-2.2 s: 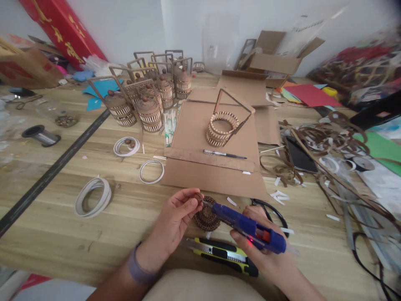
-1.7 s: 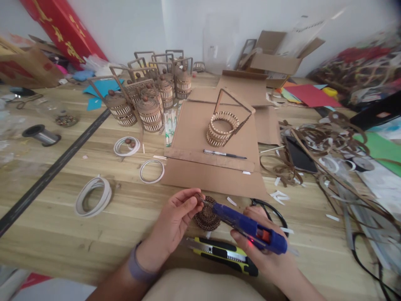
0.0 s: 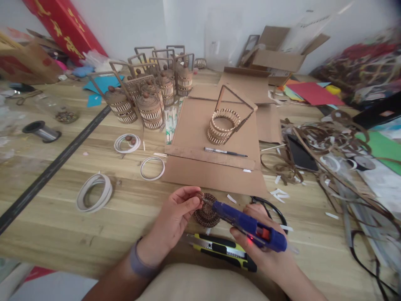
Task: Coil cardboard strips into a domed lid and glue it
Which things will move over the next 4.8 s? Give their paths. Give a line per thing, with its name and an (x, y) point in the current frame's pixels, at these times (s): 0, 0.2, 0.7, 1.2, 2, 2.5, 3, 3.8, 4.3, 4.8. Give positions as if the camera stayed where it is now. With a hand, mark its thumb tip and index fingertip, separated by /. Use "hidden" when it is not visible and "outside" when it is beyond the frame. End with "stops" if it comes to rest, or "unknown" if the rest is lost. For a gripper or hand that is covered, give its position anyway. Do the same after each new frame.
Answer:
blue hot glue gun: (253, 227) (253, 227) (273, 216) (314, 208) (318, 214) stops
round woven brown lid: (207, 211) (207, 211) (207, 211) (207, 211) (207, 211) (207, 211) (205, 210) (216, 203) stops
small coiled cap with bead knob: (199, 200) (200, 199) (200, 197) hidden hidden hidden (206, 207) (217, 207) stops
left hand: (202, 198)/(198, 190) (202, 197)/(198, 191) (201, 193)/(198, 192) (207, 204)/(205, 196) (204, 209)/(213, 211) (205, 210)/(210, 216) (194, 207)/(196, 201) (214, 204)/(209, 193) (215, 204)/(210, 191) (217, 208)/(214, 198)
right hand: (232, 222)/(248, 238) (232, 222)/(247, 237) (249, 213)/(253, 215) (302, 220)/(296, 209) (312, 229)/(309, 220) (312, 228)/(306, 221) (210, 230)/(211, 200) (224, 202)/(221, 184) (225, 200)/(222, 184) (227, 202)/(220, 191)

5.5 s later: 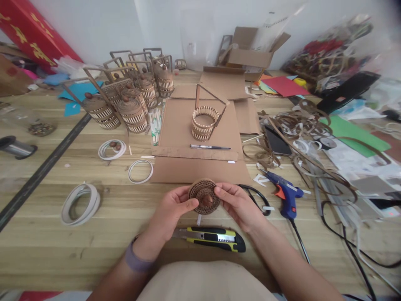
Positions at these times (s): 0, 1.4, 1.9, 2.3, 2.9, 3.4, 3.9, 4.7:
left hand: (202, 199)/(202, 191) (202, 200)/(199, 189) (201, 203)/(198, 193) (203, 209)/(202, 197) (200, 199)/(202, 195) (203, 203)/(200, 191) stops
right hand: (213, 189)/(210, 194) (213, 192)/(208, 194) (211, 197)/(206, 198) (210, 201)/(202, 200) (213, 191)/(209, 197) (210, 192)/(205, 196) (210, 196)/(203, 197) (208, 200)/(204, 202)

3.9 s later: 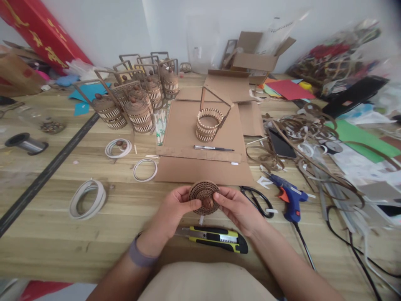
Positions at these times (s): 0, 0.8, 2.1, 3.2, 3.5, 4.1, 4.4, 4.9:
right hand: (213, 195)/(207, 197) (211, 199)/(207, 201) (219, 187)/(212, 191) (215, 191)/(210, 198) (214, 193)/(208, 199) (215, 195)/(206, 197) (213, 198)/(206, 197) (214, 199)/(205, 196)

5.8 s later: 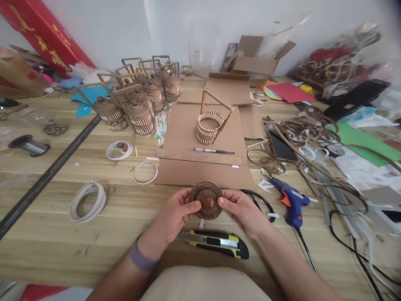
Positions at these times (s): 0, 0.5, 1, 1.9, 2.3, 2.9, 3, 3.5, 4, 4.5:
left hand: (206, 205)/(204, 193) (203, 201)/(205, 195) (202, 197)/(203, 192) (199, 195)/(206, 196) (203, 202)/(204, 197) (206, 208)/(206, 199) stops
right hand: (216, 199)/(209, 202) (214, 202)/(209, 202) (216, 199)/(210, 199) (219, 197)/(214, 203) (216, 204)/(209, 202) (213, 204)/(209, 199) (212, 203)/(209, 195) (212, 205)/(209, 189) stops

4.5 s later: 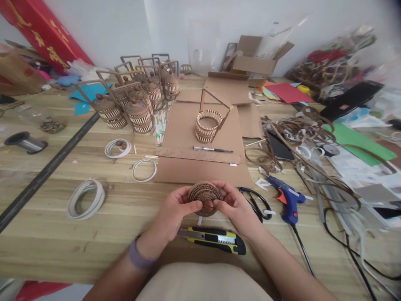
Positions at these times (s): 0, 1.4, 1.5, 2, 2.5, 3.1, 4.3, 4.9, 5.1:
round woven brown lid: (204, 198) (206, 200) (205, 200) (205, 200) (205, 200) (206, 202) (202, 207) stops
small coiled cap with bead knob: (207, 205) (209, 205) (208, 204) (207, 204) (207, 205) (207, 208) (202, 215) (202, 214) (205, 212)
left hand: (206, 204)/(203, 191) (203, 200)/(205, 193) (203, 201)/(203, 193) (201, 200)/(202, 193) (199, 194)/(203, 194) (198, 194)/(201, 196) (204, 200)/(204, 203) stops
right hand: (209, 200)/(208, 186) (216, 195)/(210, 182) (214, 195)/(209, 183) (215, 196)/(212, 183) (214, 197)/(211, 184) (217, 195)/(215, 200) (209, 201)/(208, 204) (208, 202)/(208, 204) (210, 201)/(207, 199)

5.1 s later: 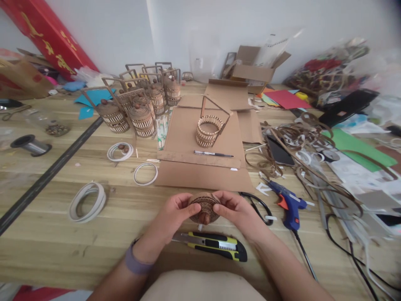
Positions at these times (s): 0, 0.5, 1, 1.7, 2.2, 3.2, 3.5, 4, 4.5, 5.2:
round woven brown lid: (204, 208) (205, 206) (206, 208) (206, 208) (204, 205) (186, 212) (179, 217) (178, 225) (181, 218) (183, 217)
small coiled cap with bead knob: (206, 217) (205, 212) (208, 214) (208, 214) (206, 208) (181, 210) (174, 214) (177, 218) (180, 208) (183, 210)
open woven basket with handle: (209, 131) (209, 131) (209, 131) (209, 131) (209, 131) (207, 133) (195, 174) (179, 244) (181, 235) (184, 228)
left hand: (205, 204)/(204, 205) (203, 201)/(203, 201) (205, 205)/(204, 204) (205, 207)/(205, 207) (203, 203)/(202, 197) (183, 212)/(185, 203) (173, 217)/(176, 206) (175, 219)/(175, 211) (180, 204)/(178, 197) (178, 214)/(173, 206)
right hand: (211, 205)/(208, 203) (211, 203)/(206, 194) (210, 205)/(206, 195) (210, 204)/(207, 195) (212, 199)/(207, 191) (222, 116)/(225, 123) (221, 149)/(224, 156) (204, 218)/(204, 223) (206, 210)/(204, 213) (211, 207)/(209, 209)

